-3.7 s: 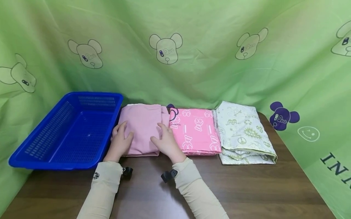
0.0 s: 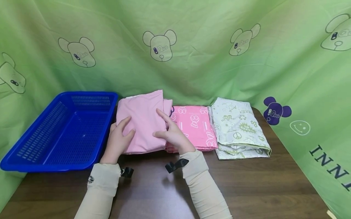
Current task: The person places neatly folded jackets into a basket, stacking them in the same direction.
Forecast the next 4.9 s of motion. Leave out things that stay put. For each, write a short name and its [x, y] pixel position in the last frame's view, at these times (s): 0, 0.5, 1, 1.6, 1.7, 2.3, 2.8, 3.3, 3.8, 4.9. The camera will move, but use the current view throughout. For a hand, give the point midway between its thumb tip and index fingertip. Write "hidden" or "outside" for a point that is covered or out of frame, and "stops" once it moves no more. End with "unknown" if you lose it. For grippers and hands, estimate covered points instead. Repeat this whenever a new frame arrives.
plain light pink folded jacket: [142, 121] [140, 120] [136, 119] [125, 120] [122, 119] [103, 115] [88, 116] [77, 120] [78, 125] [74, 130]
left hand: [141, 123] [138, 122] [134, 120] [120, 120] [117, 118] [94, 111] [77, 113] [66, 117] [68, 120] [59, 123]
right hand: [164, 121] [163, 120] [160, 120] [152, 121] [150, 120] [134, 117] [119, 119] [108, 122] [105, 127] [100, 135]

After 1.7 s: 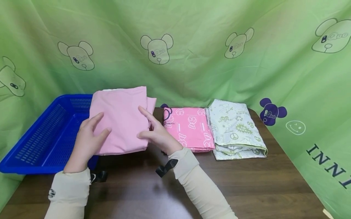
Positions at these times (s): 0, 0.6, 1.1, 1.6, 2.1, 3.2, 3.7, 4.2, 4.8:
plain light pink folded jacket: [120, 120] [101, 117] [87, 118] [76, 121] [77, 126] [73, 132] [71, 136] stops
left hand: [115, 120] [92, 113] [76, 115] [65, 119] [67, 122] [58, 125] [65, 123] [78, 122] [100, 124]
right hand: [148, 121] [132, 118] [118, 120] [106, 123] [104, 128] [98, 137] [101, 138] [109, 136] [127, 132]

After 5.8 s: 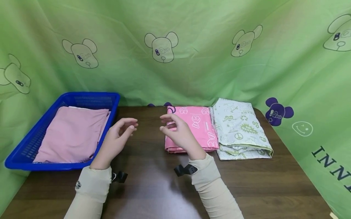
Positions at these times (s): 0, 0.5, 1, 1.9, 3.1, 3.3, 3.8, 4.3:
bright pink patterned folded jacket: [191, 128] [191, 128] [191, 128] [191, 128] [186, 128] [183, 128] [182, 128] [177, 131]
left hand: [145, 124] [159, 120] [164, 122] [173, 129] [174, 133] [171, 132] [171, 131] [169, 130]
right hand: [170, 122] [179, 121] [190, 119] [209, 118] [209, 123] [208, 124] [205, 123] [200, 126]

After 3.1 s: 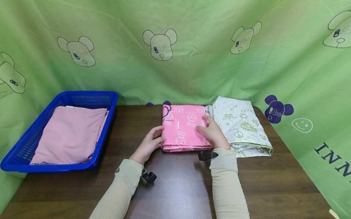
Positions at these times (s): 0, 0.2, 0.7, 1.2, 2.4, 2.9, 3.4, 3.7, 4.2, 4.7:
bright pink patterned folded jacket: [186, 127] [183, 127] [181, 127] [177, 130] [172, 131] [171, 130] [170, 127] [168, 124] [165, 120] [159, 117]
left hand: [174, 132] [171, 131] [171, 130] [168, 129] [168, 131] [167, 130] [165, 127] [162, 124] [157, 121] [150, 117]
right hand: [209, 122] [208, 122] [205, 122] [199, 124] [194, 129] [193, 128] [192, 126] [190, 123] [188, 120] [184, 118]

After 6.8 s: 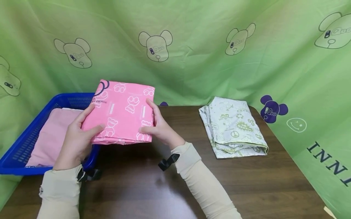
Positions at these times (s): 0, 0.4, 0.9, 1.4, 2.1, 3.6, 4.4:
bright pink patterned folded jacket: [122, 112] [109, 114] [95, 112] [83, 116] [73, 121] [68, 132] [67, 131]
left hand: [108, 113] [94, 116] [80, 116] [66, 120] [53, 125] [49, 130] [66, 126]
right hand: [153, 114] [142, 116] [130, 115] [120, 117] [111, 124] [103, 138] [116, 135]

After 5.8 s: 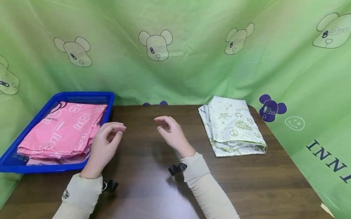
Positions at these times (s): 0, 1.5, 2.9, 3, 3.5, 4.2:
white folded jacket with green print: [234, 126] [234, 126] [232, 125] [231, 125] [229, 126] [224, 132]
left hand: [133, 129] [191, 127] [215, 134] [214, 134] stops
right hand: [166, 124] [225, 113] [254, 114] [255, 115] [253, 119] [246, 122]

